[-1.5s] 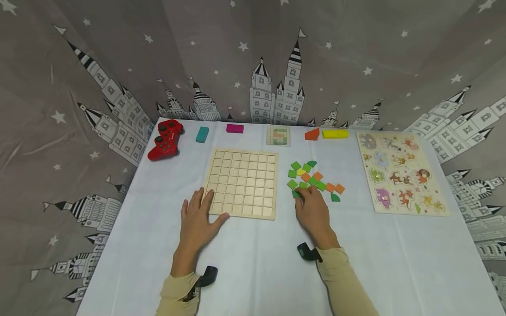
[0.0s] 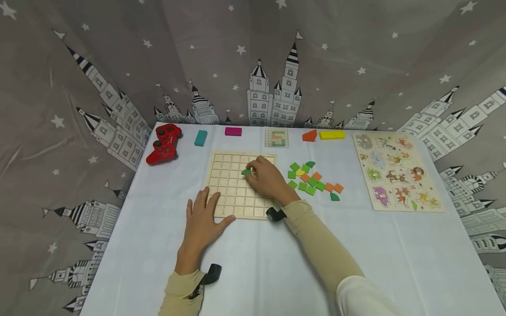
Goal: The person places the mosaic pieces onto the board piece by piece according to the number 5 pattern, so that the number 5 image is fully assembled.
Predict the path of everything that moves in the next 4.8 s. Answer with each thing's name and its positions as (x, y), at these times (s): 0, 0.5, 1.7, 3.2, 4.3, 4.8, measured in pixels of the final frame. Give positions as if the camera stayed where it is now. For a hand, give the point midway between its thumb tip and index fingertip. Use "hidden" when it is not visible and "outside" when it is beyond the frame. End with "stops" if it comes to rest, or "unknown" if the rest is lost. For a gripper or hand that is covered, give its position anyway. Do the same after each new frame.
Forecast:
dark green quarter-circle tile: (246, 172) (234, 165) stops
orange square tile: (338, 188) (338, 188) (338, 188) (333, 182) (233, 173) (233, 174)
right hand: (237, 172) (225, 165) (264, 170) (323, 183) (223, 174) (227, 174)

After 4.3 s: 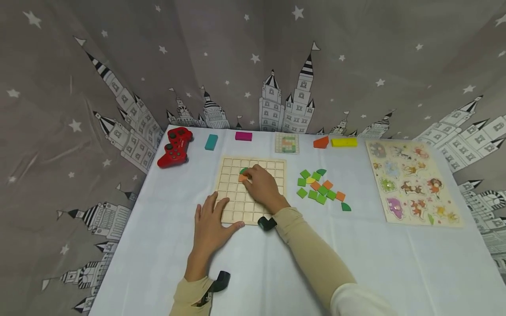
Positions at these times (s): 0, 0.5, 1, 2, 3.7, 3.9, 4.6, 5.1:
orange square tile: (341, 197) (341, 197) (335, 192) (323, 183) (242, 187) stops
orange square tile: (327, 184) (327, 184) (327, 184) hidden (326, 185) (336, 184) (341, 184) (287, 186)

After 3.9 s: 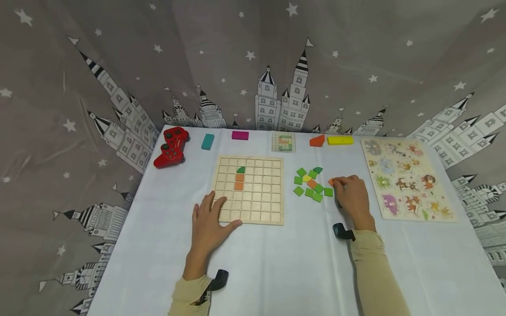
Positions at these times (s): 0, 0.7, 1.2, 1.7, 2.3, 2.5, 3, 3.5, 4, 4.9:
orange square tile: (331, 182) (337, 181) (283, 184) (247, 186) stops
orange square tile: (311, 183) (311, 183) (311, 183) (311, 183) (311, 183) (312, 182) (315, 180) (329, 176) (332, 176) (257, 186)
right hand: (323, 181) (327, 181) (274, 183) (238, 186) (263, 183) (290, 182) (307, 179) (320, 176) (320, 177) (249, 186)

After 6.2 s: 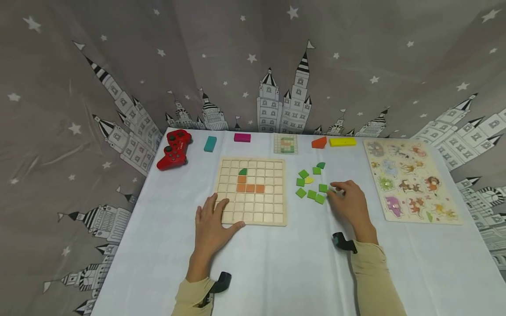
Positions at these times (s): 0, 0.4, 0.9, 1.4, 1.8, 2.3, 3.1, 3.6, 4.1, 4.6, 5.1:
light green square tile: (331, 194) (332, 194) (316, 183) (267, 174) (255, 172) stops
light green square tile: (323, 188) (323, 188) (323, 188) (323, 188) (323, 188) (323, 188) (323, 188) (323, 188) (325, 188) (297, 178) (262, 171)
right hand: (316, 189) (323, 195) (305, 184) (257, 174) (245, 171) (241, 171) (255, 170) (312, 183) (314, 187) (285, 177) (251, 171)

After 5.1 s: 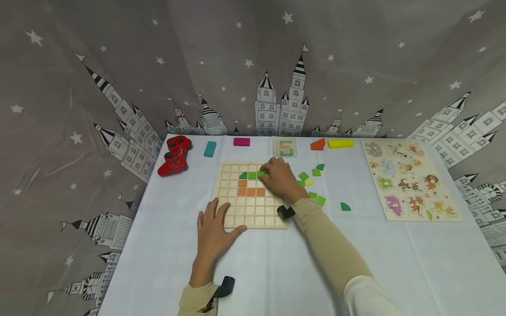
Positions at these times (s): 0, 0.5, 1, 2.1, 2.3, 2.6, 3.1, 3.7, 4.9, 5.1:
light green square tile: (316, 172) (316, 172) (316, 172) (320, 180) (323, 181) (320, 180) (278, 176) (269, 176) stops
right hand: (250, 174) (250, 175) (251, 175) (308, 180) (310, 182) (309, 181) (267, 177) (258, 176) (305, 181) (306, 180)

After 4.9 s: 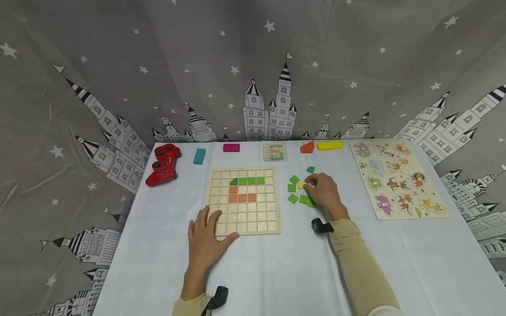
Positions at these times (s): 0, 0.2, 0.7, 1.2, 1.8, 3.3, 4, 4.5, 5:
yellow quarter-circle tile: (301, 185) (302, 186) (309, 184) (308, 183) (263, 195) stops
light green square tile: (311, 203) (311, 203) (311, 203) (311, 203) (311, 203) (312, 203) (280, 203) (262, 206) (261, 205)
right hand: (296, 184) (296, 183) (300, 182) (297, 183) (254, 196) (300, 203) (273, 206) (255, 206) (253, 206)

